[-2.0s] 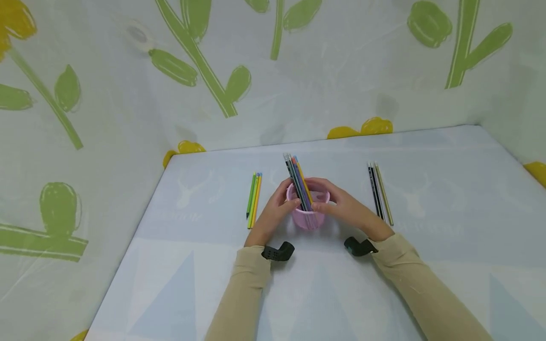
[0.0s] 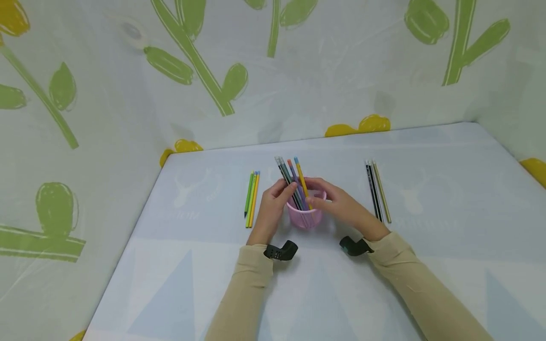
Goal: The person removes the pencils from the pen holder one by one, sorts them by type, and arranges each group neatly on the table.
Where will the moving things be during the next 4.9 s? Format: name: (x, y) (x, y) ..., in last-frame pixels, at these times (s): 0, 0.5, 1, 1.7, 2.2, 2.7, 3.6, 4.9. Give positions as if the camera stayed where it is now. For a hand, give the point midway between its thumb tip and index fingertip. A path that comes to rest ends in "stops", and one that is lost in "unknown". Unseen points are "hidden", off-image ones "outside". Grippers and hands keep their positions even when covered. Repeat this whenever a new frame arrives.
teal pencil with white eraser: (290, 183) (298, 184) (305, 180) (339, 155) (363, 147) (379, 154) (391, 183) (383, 192)
purple pencil with pink eraser: (297, 185) (302, 186) (309, 186) (318, 189) stops
left hand: (295, 183) (303, 184) (304, 184) (309, 189) (306, 185) stops
right hand: (303, 191) (298, 194) (303, 189) (332, 161) (360, 147) (376, 151) (388, 173) (379, 169)

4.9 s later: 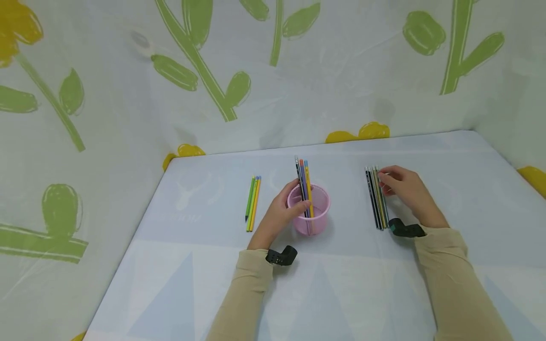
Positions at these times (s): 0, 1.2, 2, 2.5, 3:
purple pencil with pink eraser: (305, 189) (305, 189) (297, 192) (292, 193) (281, 181)
left hand: (304, 189) (303, 189) (298, 189) (293, 187) (280, 175)
right hand: (378, 174) (316, 191) (300, 209) stops

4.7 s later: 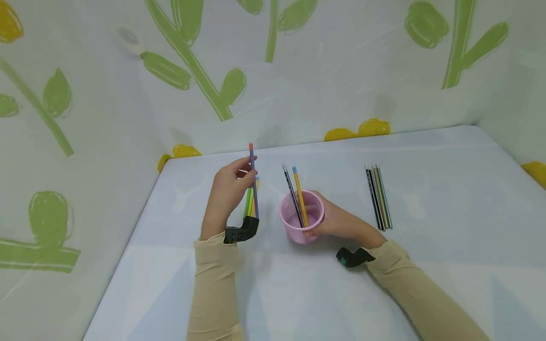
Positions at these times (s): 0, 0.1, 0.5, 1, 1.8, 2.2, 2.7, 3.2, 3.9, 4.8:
purple pencil with pink eraser: hidden (255, 181) (256, 187) (256, 190) (256, 201) stops

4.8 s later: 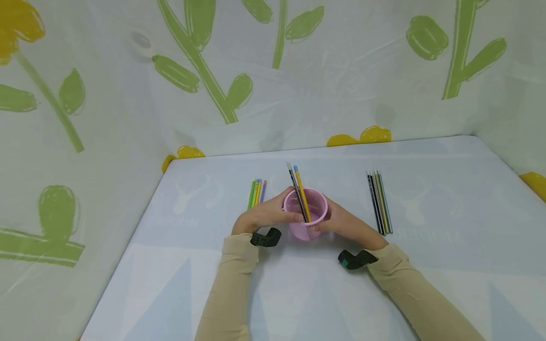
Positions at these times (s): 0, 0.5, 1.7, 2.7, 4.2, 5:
pink pen holder: (305, 215) (306, 214) (311, 216) (324, 229) stops
black pencil with white markings: (297, 192) (297, 192) (297, 192) (310, 206) (392, 173) (398, 193)
left hand: (302, 206) (301, 200) (300, 202) (314, 207) (317, 216) (316, 215)
right hand: (304, 210) (307, 209) (307, 191) (303, 205) (393, 154) (392, 181)

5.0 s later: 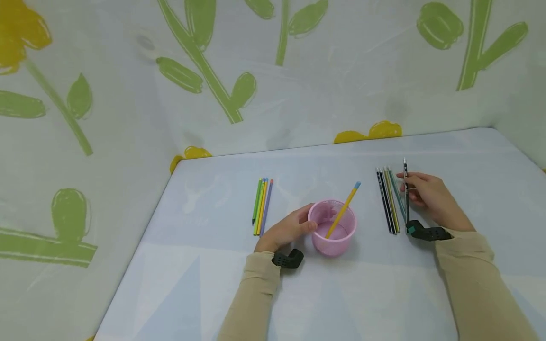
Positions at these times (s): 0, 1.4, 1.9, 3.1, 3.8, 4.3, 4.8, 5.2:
right hand: (402, 178) (406, 169) (371, 174) (355, 182) (337, 194) (333, 197) (331, 198) (330, 202)

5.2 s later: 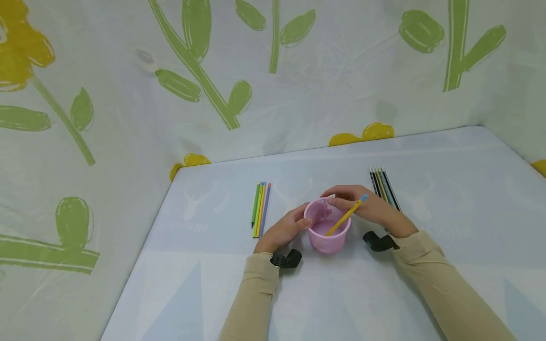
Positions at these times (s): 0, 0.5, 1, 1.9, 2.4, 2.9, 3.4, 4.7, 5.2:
pink pen holder: (328, 225) (328, 226) (328, 224) (329, 222) (330, 219) (330, 216) (327, 215) (322, 214) (322, 212)
yellow pencil with blue eraser: (346, 215) (346, 215) (346, 215) (346, 215) (346, 215) (346, 215) (352, 207) (321, 192) (294, 180)
left hand: (317, 211) (317, 210) (317, 209) (317, 206) (316, 204) (319, 199) (335, 204) (321, 193) (294, 173)
right hand: (325, 201) (326, 201) (325, 199) (327, 197) (327, 194) (329, 192) (327, 191) stops

